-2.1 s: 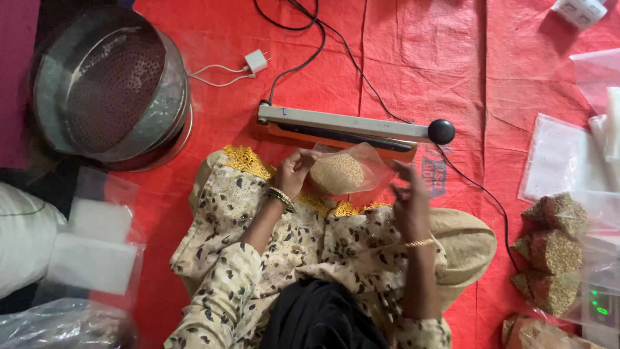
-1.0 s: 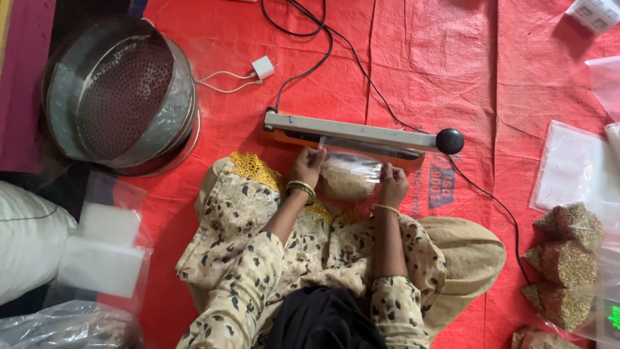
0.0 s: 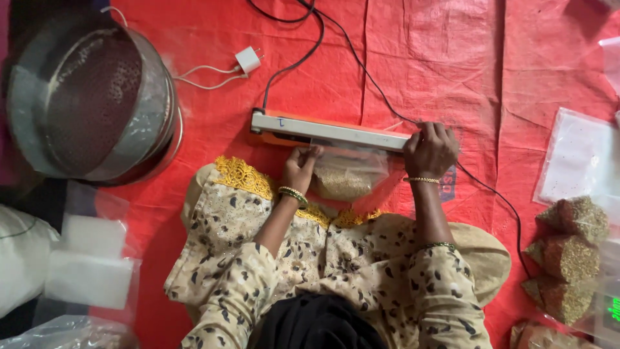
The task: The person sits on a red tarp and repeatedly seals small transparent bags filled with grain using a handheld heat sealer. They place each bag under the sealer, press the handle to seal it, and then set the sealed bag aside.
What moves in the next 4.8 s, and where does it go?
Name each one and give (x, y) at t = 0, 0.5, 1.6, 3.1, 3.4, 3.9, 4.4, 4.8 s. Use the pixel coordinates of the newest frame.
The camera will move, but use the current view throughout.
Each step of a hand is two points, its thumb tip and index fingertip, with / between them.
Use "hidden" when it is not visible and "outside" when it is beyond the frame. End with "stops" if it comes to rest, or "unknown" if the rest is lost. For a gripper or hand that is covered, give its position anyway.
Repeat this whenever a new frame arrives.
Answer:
orange heat sealer with grey handle: (337, 133) (333, 126) (349, 132) stops
clear bag of pale grain: (346, 177) (346, 168) (358, 169) (349, 173) (346, 171) (405, 248) (390, 317) (387, 313)
left hand: (318, 149)/(316, 151) (314, 151)/(310, 144) (360, 185)/(352, 173) (324, 135)/(315, 145) (320, 153)/(318, 153) (358, 236)/(359, 217) (374, 327)/(388, 295) (370, 316)/(379, 294)
right hand: (420, 132)/(421, 127) (421, 128)/(419, 123) (459, 151)/(468, 141) (385, 170)/(392, 168) (380, 165)/(377, 171) (482, 257)/(468, 263) (444, 308)/(438, 306) (423, 321)/(439, 307)

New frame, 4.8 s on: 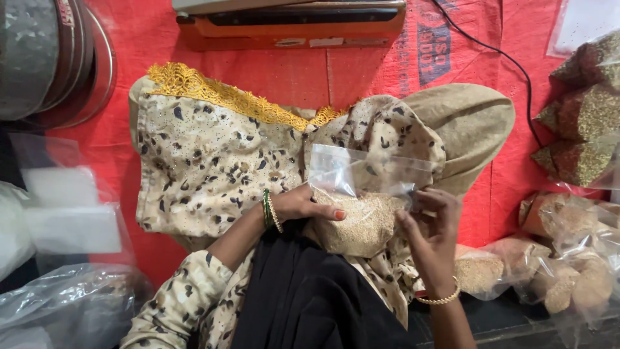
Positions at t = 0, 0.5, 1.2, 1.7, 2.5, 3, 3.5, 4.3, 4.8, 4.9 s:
clear bag of pale grain: (360, 213) (361, 210) (357, 215) (355, 217) (362, 215) (601, 138) hidden hidden hidden hidden
left hand: (341, 219)/(355, 196) (349, 173)/(358, 183) (342, 179)/(352, 189) (349, 183)/(358, 179) (336, 163)/(340, 178) (282, 106)/(284, 104) (282, 114)/(280, 111) (298, 119)/(285, 123) (296, 125)/(277, 123) (296, 125)/(277, 124)
right hand: (399, 214)/(417, 196) (391, 210)/(408, 192) (382, 209)/(407, 190) (385, 206)/(387, 204) (401, 222)/(398, 236) (549, 143)/(538, 136) unknown

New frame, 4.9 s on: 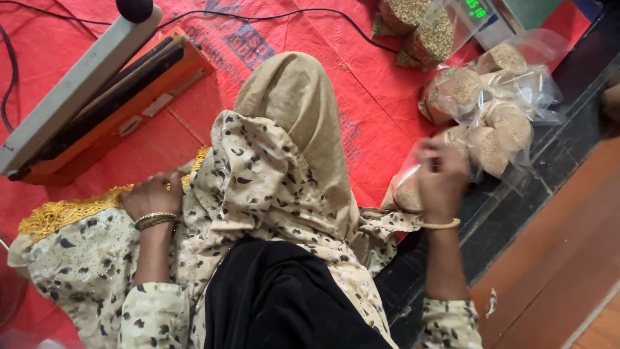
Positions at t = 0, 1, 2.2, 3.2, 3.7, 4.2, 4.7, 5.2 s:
small clear bag of grain: (489, 150) hidden (280, 36) stops
pair of clear grain bags: (415, 184) (415, 184) (415, 184) (415, 184) (415, 184) (425, 171) (364, 128) (338, 70)

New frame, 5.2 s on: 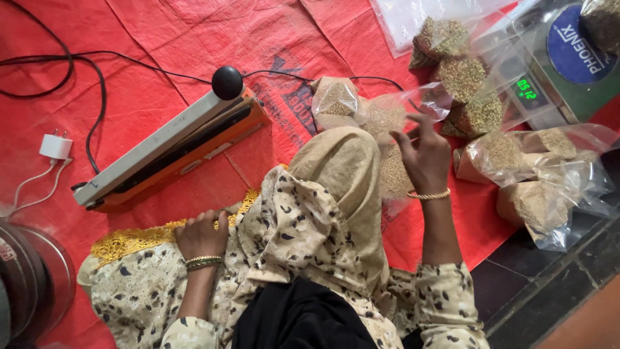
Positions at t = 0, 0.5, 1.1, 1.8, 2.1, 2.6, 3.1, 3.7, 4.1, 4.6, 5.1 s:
clear bag of tan grain: (494, 157) (493, 157) (472, 186) (517, 165) (435, 37) (328, 63) stops
clear bag of tan grain: (535, 207) (535, 207) (535, 207) (535, 207) (535, 207) (535, 207) (535, 207) (535, 211) (534, 211) (514, 215) (447, 227)
right hand: (400, 130)/(414, 120) (479, 152)/(480, 150) (491, 211)/(491, 208) (541, 157)/(532, 165) (463, 57)/(470, 68) (400, 63)/(407, 54) (534, 223)/(584, 210) (576, 212)/(592, 207) (572, 208)/(577, 203) (543, 226)/(546, 223) (508, 233)/(507, 235)

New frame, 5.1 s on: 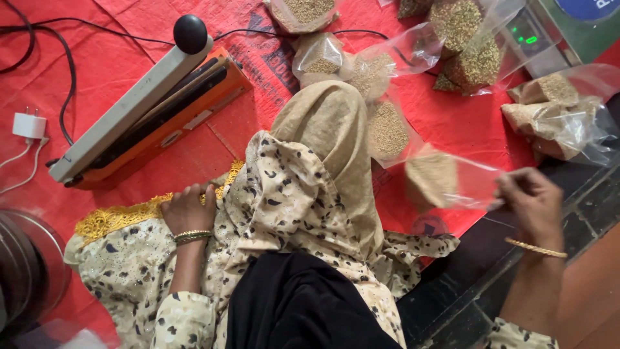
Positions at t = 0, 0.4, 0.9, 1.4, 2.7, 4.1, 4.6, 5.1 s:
clear bag of tan grain: (438, 179) (400, 186) stops
pair of clear grain bags: (547, 124) (547, 124) (538, 129) (536, 125) outside (238, 11) stops
small clear pouch of grain: (548, 90) (548, 90) (548, 90) (548, 90) (548, 90) (548, 90) (561, 110) (573, 129)
right hand: (501, 180)/(500, 182) (452, 204)/(448, 194) (557, 109)/(589, 104) (561, 94)/(560, 102) outside (521, 122)/(546, 113) unknown

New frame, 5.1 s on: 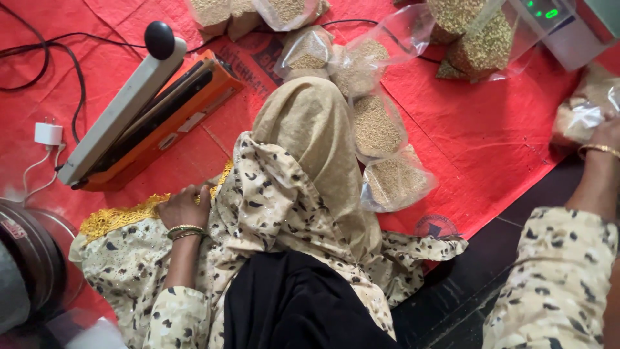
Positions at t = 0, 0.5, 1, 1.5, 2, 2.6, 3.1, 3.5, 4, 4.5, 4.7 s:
small clear pouch of grain: (586, 109) (438, 128) (378, 146) (67, 210) outside (117, 193) (157, 173) (137, 185) (123, 194) (129, 190) (131, 190)
left hand: (206, 187)/(197, 197) (208, 185)/(200, 197) (209, 182)/(203, 197) (209, 182)/(207, 191) (175, 200)/(151, 186) (211, 172)/(177, 153) (213, 158)/(208, 150) (207, 162)/(195, 147) (191, 161)/(191, 157) (185, 158)/(185, 157) (172, 160)/(176, 160)
right hand: (619, 86)/(612, 90) (491, 138)/(489, 150) (462, 165)/(473, 151) (444, 169)/(439, 163) (178, 150)/(171, 156) (207, 129)/(208, 130) (224, 127)/(223, 139) (227, 149)/(221, 130) (211, 165)/(198, 144) (212, 133)/(215, 133) (207, 131)/(209, 132)

